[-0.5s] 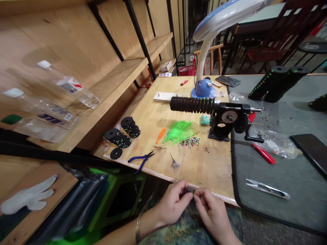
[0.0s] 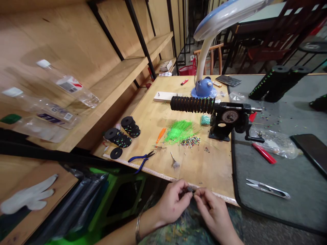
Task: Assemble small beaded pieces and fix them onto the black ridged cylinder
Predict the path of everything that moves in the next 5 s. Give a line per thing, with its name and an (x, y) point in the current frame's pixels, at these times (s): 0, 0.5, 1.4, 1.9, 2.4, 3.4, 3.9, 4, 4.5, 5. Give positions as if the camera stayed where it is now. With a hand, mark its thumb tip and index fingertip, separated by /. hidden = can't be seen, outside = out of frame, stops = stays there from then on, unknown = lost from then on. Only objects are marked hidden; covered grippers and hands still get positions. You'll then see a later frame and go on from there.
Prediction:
small metal needle tool with gray head: (190, 189) (188, 189) (185, 185) (175, 175) (186, 184) (183, 185) (186, 177) (183, 170) (188, 158) hidden
left hand: (191, 193)/(190, 196) (190, 194)/(192, 196) (190, 189)/(191, 190) (182, 177)/(183, 179) (201, 189)/(200, 185) (191, 187)/(190, 191) (188, 179)/(188, 182) (185, 170)/(187, 173) (183, 157)/(186, 158) (200, 157)/(204, 156)
right hand: (196, 196)/(195, 201) (196, 196)/(195, 201) (196, 195)/(195, 201) (203, 196)/(206, 205) (205, 190)/(205, 198) (193, 190)/(190, 184) (198, 187)/(199, 195) (202, 184)/(203, 192) (211, 182)/(210, 188) (223, 181)/(220, 185)

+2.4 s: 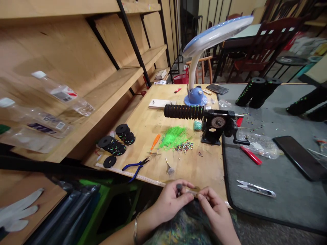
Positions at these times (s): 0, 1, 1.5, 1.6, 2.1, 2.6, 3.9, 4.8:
small metal needle tool with gray head: (180, 188) (177, 189) (180, 182) (177, 174) (181, 163) hidden hidden (181, 163)
left hand: (194, 193)/(194, 189) (184, 191)/(184, 195) (182, 183)/(182, 186) (179, 175)/(181, 178) (177, 162)/(181, 163) (193, 161)/(197, 160) (214, 150)/(220, 153) (192, 175)/(192, 174)
right hand: (199, 193)/(199, 202) (187, 194)/(184, 189) (192, 191)/(193, 199) (195, 188)/(197, 196) (203, 185)/(203, 192) (215, 184)/(213, 188) (220, 184)/(216, 190) (191, 184)/(191, 193)

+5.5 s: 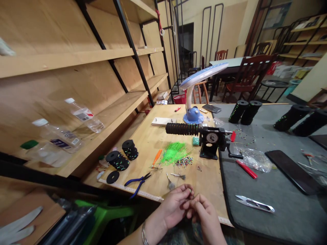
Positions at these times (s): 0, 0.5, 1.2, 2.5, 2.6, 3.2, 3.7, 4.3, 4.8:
tiny dark beaded piece: (192, 193) (192, 193) (192, 193) (193, 194) (193, 194) (192, 195) (193, 195) (189, 192) (184, 193)
left hand: (191, 189)/(191, 189) (191, 190)/(191, 189) (191, 190)/(192, 189) (193, 191)/(193, 192) (193, 192)/(194, 193) (193, 193)/(193, 192) (194, 194)/(194, 193) (190, 185)/(188, 188) (185, 185)/(181, 190)
right hand: (189, 198)/(190, 207) (188, 199)/(190, 208) (191, 198)/(193, 208) (192, 195)/(193, 205) (193, 195)/(193, 205) (193, 197)/(193, 206) (194, 196)/(194, 204) (190, 194)/(192, 202) (186, 197)/(183, 203)

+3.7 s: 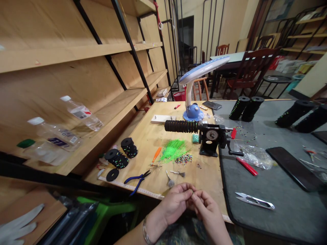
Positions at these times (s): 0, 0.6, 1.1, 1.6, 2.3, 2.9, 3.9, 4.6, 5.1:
blue-handled pliers: (140, 178) (140, 178) (140, 178) (140, 178) (140, 178) (163, 210) (166, 212) (168, 211) (157, 210)
tiny dark beaded piece: (193, 193) (189, 190) (183, 191) (190, 185) (182, 190) (180, 197) (178, 202) (178, 202) (181, 193)
left hand: (193, 191)/(193, 190) (189, 183)/(187, 186) (185, 183)/(181, 187) (167, 174)/(165, 179) (140, 182)/(138, 175) (157, 214)/(159, 219) (163, 216)/(165, 219) (164, 215)/(165, 222) (154, 207)/(160, 216)
right hand: (193, 193)/(194, 202) (189, 191)/(191, 199) (185, 195)/(183, 201) (191, 185)/(190, 190) (180, 189)/(182, 196) (182, 201)/(179, 200) (182, 204)/(179, 205) (181, 204)/(178, 204) (183, 194)/(180, 197)

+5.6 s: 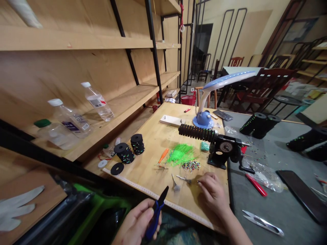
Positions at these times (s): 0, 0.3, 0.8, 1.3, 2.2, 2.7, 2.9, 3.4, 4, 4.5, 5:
small metal needle tool with gray head: (186, 180) (186, 180) (186, 180) (186, 180) (186, 180) (186, 180) (186, 180) (195, 182) (195, 209) (196, 213) (193, 210)
blue-handled pliers: (158, 208) (157, 212) (172, 214) (177, 216) (143, 175) (146, 173) stops
tiny dark beaded piece: (198, 182) (197, 179) hidden hidden (200, 195) stops
left hand: (155, 206)/(159, 214) (154, 209)/(159, 218) (171, 213)/(170, 224) (178, 216)/(174, 224) (145, 178)/(141, 173) (152, 180)/(152, 175) (180, 188)/(184, 188) (192, 183)/(197, 184) (203, 213)/(197, 215) (204, 217)/(196, 220) (203, 214)/(196, 218)
right hand: (200, 183)/(198, 185) (200, 181)/(197, 182) (202, 186)/(196, 180) (194, 210)/(189, 207) (206, 199)/(203, 205) (206, 203)/(202, 207) (209, 207)/(206, 211) (215, 210)/(211, 213) (205, 212)/(201, 217) (202, 212)/(198, 218) (203, 212)/(199, 221)

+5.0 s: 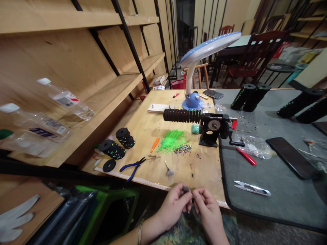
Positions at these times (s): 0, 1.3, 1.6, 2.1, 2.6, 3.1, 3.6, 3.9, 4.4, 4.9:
small metal needle tool with gray head: (185, 190) (184, 189) (184, 190) (186, 193) (186, 194) (182, 194) (174, 175) (174, 182) (178, 190) (179, 188)
left hand: (194, 192)/(189, 196) (192, 191)/(186, 196) (192, 191)/(187, 196) (190, 196)/(190, 200) (190, 198)/(191, 200) (189, 195)/(190, 196) (180, 176)/(176, 180) (180, 184)/(176, 187) (184, 193)/(180, 196) (185, 191)/(181, 194)
right hand: (194, 190)/(193, 198) (190, 196)/(192, 207) (191, 195)/(193, 205) (193, 194)/(190, 195) (197, 191)/(196, 198) (192, 193)/(190, 198) (192, 199)/(196, 205) (193, 192)/(193, 198) (188, 193)/(188, 195) (192, 192)/(190, 195)

